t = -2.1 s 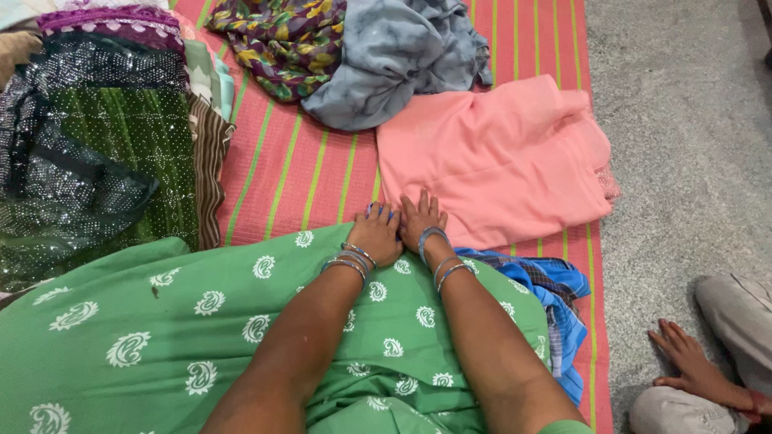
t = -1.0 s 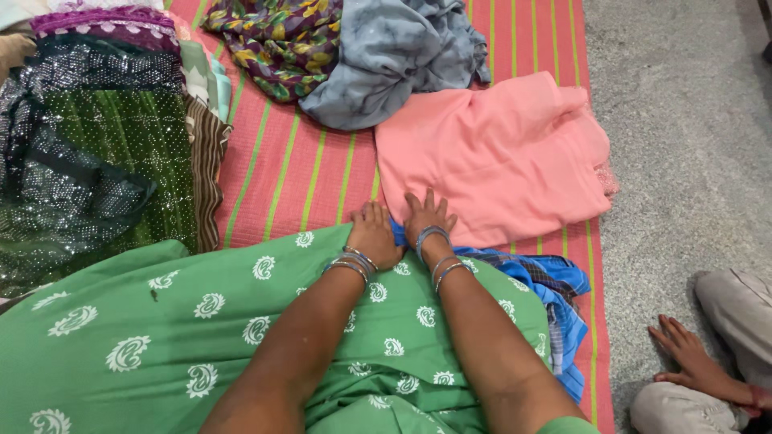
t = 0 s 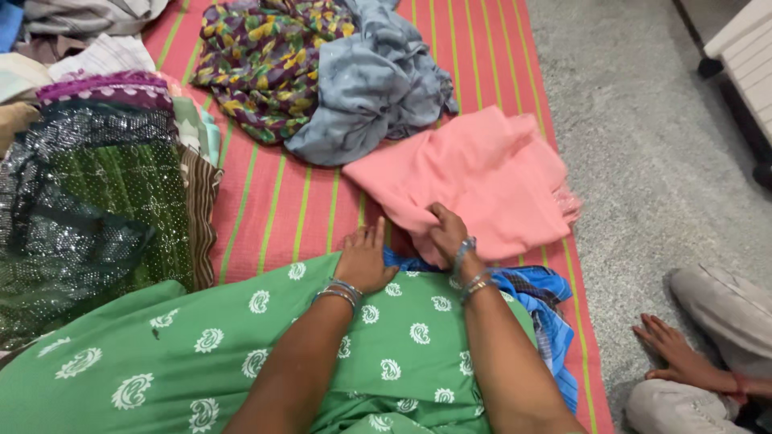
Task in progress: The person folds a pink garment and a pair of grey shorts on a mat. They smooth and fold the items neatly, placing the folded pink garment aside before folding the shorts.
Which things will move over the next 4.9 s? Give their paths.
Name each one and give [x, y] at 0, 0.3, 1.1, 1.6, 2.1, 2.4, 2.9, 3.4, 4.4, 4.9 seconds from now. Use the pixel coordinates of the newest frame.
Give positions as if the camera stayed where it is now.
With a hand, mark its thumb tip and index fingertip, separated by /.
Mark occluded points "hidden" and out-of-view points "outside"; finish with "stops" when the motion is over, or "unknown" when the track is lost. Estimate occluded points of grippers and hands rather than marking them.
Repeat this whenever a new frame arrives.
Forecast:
pink embroidered garment: [470, 187] [466, 212] [488, 190] [411, 170] [411, 83] [387, 249] [372, 271] [367, 263] stops
left hand: [396, 268]/[377, 215] [362, 251]/[323, 206] [340, 81]/[364, 45] unknown
right hand: [435, 228]/[423, 211] [461, 275]/[446, 260] [667, 164]/[658, 130] outside [737, 195]/[695, 145] [549, 343]/[512, 317] [467, 286]/[447, 260] [448, 213]/[470, 194] [447, 191]/[458, 170] [490, 394]/[468, 327]

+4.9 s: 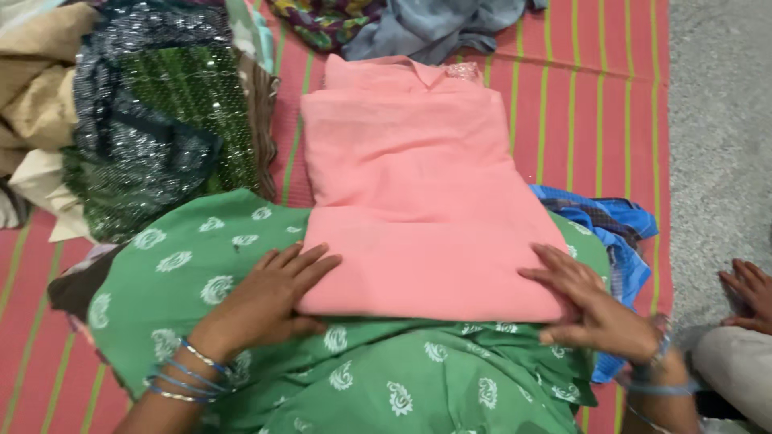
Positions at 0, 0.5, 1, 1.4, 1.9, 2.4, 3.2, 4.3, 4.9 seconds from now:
pink embroidered garment: [422, 199] [416, 160] [400, 128] [394, 119] [399, 119] [397, 117] [403, 137] [404, 144] [408, 135]
left hand: [316, 322]/[343, 258] [321, 165]/[304, 179] [339, 162]/[297, 151] [347, 166]/[296, 176] [325, 151]/[312, 166] [331, 153]/[327, 158] [319, 134]/[315, 144] [319, 144]/[325, 139] [311, 138]/[320, 131]
right hand: [537, 328]/[522, 266] [576, 163]/[559, 134] [471, 170]/[479, 148] [459, 184]/[448, 141] [465, 156]/[455, 132] [469, 157]/[458, 133] [485, 151]/[486, 139] [515, 127]/[531, 104] [512, 130]/[520, 110]

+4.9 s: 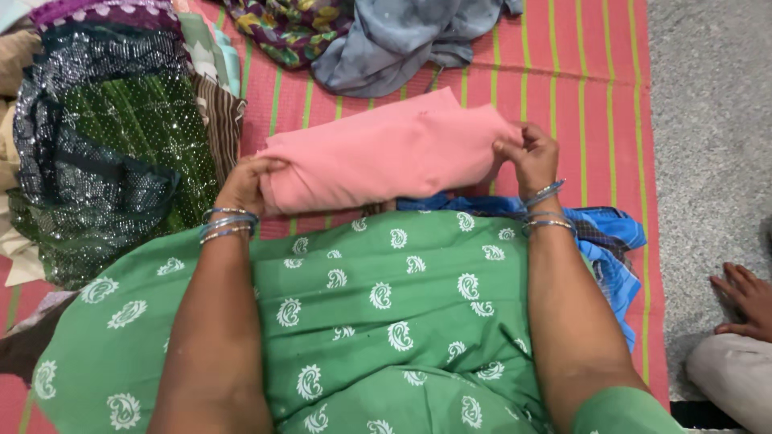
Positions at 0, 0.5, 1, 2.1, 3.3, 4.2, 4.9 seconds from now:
pink embroidered garment: [386, 154] [379, 147] [371, 150] [377, 162] [364, 154] [360, 164] [366, 163]
left hand: [281, 163]/[292, 155] [279, 151]/[276, 159] [369, 186]/[352, 143] [306, 208]/[308, 175] [375, 191]/[350, 151] [293, 180]/[241, 209] [138, 199]/[67, 156]
right hand: [496, 145]/[504, 123] [431, 173]/[434, 132] [407, 182]/[403, 144] [472, 158]/[472, 140] [384, 190]/[376, 154] [427, 158]/[487, 133] [440, 157]/[487, 134]

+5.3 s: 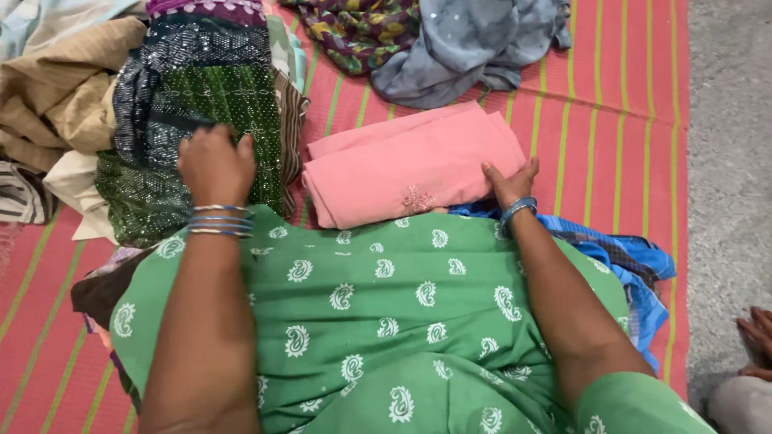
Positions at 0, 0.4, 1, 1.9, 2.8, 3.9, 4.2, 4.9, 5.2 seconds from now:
pink embroidered garment: [413, 166] [412, 161] [409, 164] [416, 158] [189, 67] [182, 76] [181, 75] [174, 84] [174, 84]
left hand: [250, 135]/[234, 131] [344, 178]/[284, 169] [335, 161]/[334, 163] [357, 162]/[352, 143] [130, 104]/[93, 79] [89, 143]/[20, 130] [220, 130]/[152, 69] [303, 164]/[296, 110] [320, 179]/[320, 133]
right hand: [485, 167]/[537, 158] [494, 164]/[519, 170] [498, 158]/[487, 159] [499, 164]/[498, 151] [501, 174]/[490, 163] [480, 180]/[471, 173] [477, 179]/[470, 171] [453, 117]/[458, 108] [444, 184]/[439, 172]

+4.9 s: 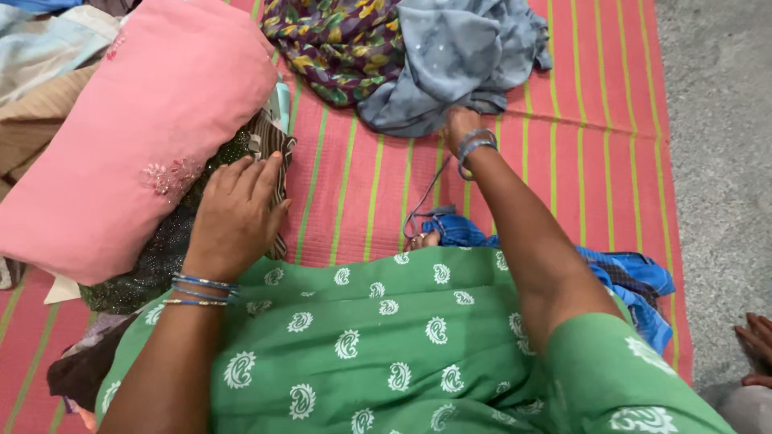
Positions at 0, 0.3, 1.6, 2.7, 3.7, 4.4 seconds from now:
grey tie-dye garment with drawstrings (shorts): [513, 51] [517, 60] [431, 263] [520, 167] [490, 160] [508, 164]
left hand: [289, 204]/[277, 151] [308, 217]/[304, 170] [371, 209]/[361, 174] [387, 245]/[393, 211] [375, 243]/[376, 236] [402, 230]/[390, 207]
right hand: [443, 130]/[447, 120] [437, 200]/[431, 187] [436, 223]/[438, 186] [431, 221]/[431, 203] [449, 238]/[443, 217] [427, 222]/[426, 213]

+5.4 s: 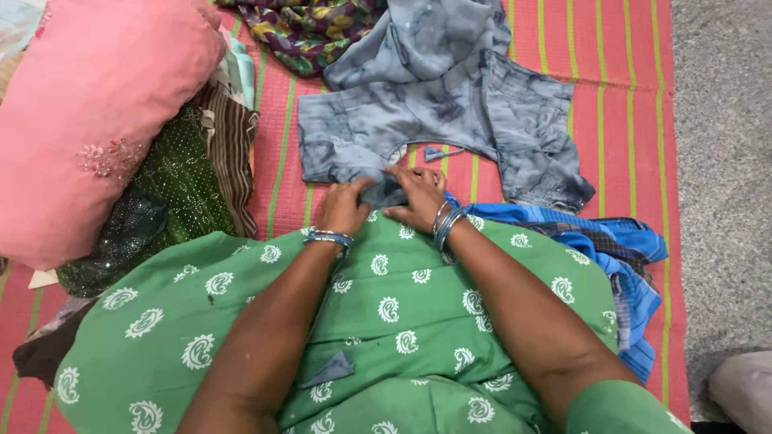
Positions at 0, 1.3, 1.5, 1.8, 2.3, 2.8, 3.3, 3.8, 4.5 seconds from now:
grey tie-dye garment with drawstrings (shorts): [446, 127] [469, 152] [467, 152] [469, 146] [451, 151] [460, 152] stops
left hand: [368, 200]/[368, 170] [332, 162]/[325, 163] [343, 169]/[332, 153] [379, 198]/[382, 167] [315, 157]/[310, 144] [345, 179]/[344, 157] [362, 203]/[363, 170] [316, 149]/[318, 147] [393, 229]/[387, 233]
right hand: [386, 217]/[388, 167] [415, 164]/[414, 154] [410, 166]/[407, 155] [401, 177]/[397, 168] [463, 132]/[461, 128] [424, 166]/[428, 143] [415, 176]/[411, 168] [406, 193]/[410, 193] [446, 144]/[438, 130]

